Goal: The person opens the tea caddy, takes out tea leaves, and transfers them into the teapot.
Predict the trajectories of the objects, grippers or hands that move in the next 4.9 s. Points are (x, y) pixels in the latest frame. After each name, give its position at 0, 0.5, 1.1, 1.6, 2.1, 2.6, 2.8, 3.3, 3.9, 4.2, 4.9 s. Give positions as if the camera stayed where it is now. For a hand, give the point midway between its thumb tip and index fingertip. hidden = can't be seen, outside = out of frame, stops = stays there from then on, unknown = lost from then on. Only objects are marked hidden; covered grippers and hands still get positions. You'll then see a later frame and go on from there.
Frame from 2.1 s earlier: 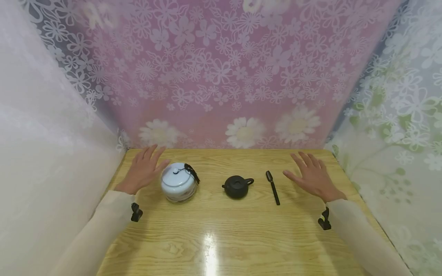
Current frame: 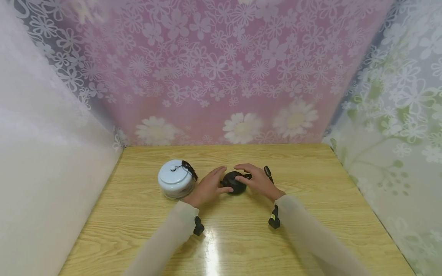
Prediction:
small dark teapot lid: (234, 179) (235, 179) (239, 176) (250, 190) (251, 204) stops
left hand: (234, 177) (236, 180) (237, 180) (236, 180) (236, 180) (236, 177) (235, 171) (220, 156) (187, 163) (180, 169) (176, 173)
right hand: (240, 173) (239, 176) (244, 173) (253, 188) (254, 202) (253, 195) (251, 182) (235, 160) (202, 157) (189, 160) (171, 169)

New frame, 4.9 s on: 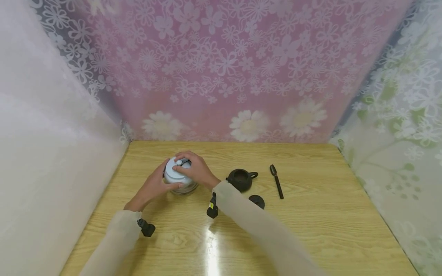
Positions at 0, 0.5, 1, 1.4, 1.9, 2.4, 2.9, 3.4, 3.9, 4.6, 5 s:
pale blue tea caddy lid with tassel: (179, 168) (178, 168) (178, 167) (178, 166) (178, 165) (187, 164) (206, 190) (208, 206) stops
right hand: (178, 165) (179, 164) (180, 163) (180, 160) (180, 161) (191, 161) (207, 186) (210, 202) (227, 186) (280, 186) (285, 192)

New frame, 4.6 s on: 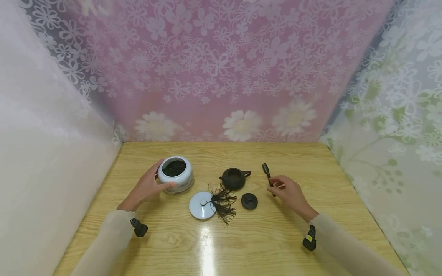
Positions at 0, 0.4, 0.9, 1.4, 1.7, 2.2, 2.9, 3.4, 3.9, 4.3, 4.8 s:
dark long-handled tea scoop: (269, 179) (269, 178) (269, 175) (273, 169) (272, 163) (242, 145) (194, 151) (184, 159) (185, 161) (185, 161) (189, 160)
right hand: (273, 183) (277, 189) (286, 184) (291, 169) (288, 162) (260, 142) (209, 146) (193, 157) (191, 161) (199, 157) (208, 154)

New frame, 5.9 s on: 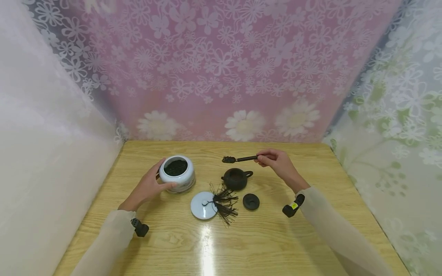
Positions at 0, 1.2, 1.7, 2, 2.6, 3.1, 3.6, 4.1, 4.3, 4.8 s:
dark long-handled tea scoop: (241, 159) (251, 165) (235, 158) (216, 153) (193, 155) (186, 162) (187, 163) (188, 163) (189, 162) (195, 159)
right hand: (261, 156) (265, 162) (252, 154) (234, 148) (205, 151) (190, 165) (192, 164) (202, 158) (205, 157) (215, 153)

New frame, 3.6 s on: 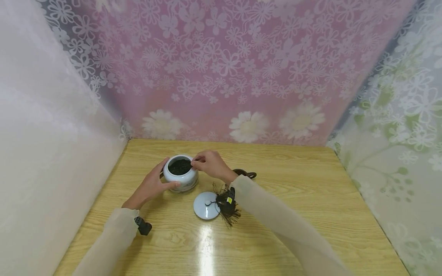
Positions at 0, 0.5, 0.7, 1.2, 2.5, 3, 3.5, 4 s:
dark long-handled tea scoop: (191, 163) (193, 162) (194, 162) (199, 158) (252, 167) (256, 171) (259, 163) (275, 165)
right hand: (196, 163) (206, 158) (209, 157) (219, 154) (270, 163) (270, 168) (275, 161) (294, 165)

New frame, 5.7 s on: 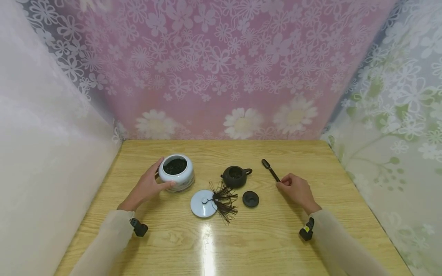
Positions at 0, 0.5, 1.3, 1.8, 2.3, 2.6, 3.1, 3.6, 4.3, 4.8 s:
small dark teapot lid: (251, 199) (251, 199) (251, 199) (250, 199) (249, 190) (247, 176) (236, 170) (235, 172) (235, 172) hidden
left hand: (174, 169) (180, 157) (229, 157) (239, 170) (239, 173) (239, 173) (240, 174) (240, 174) (238, 170) (230, 152)
right hand: (283, 182) (272, 175) (253, 192) (252, 197) (253, 190) (251, 176) (240, 169) (239, 170) (239, 166) (228, 161)

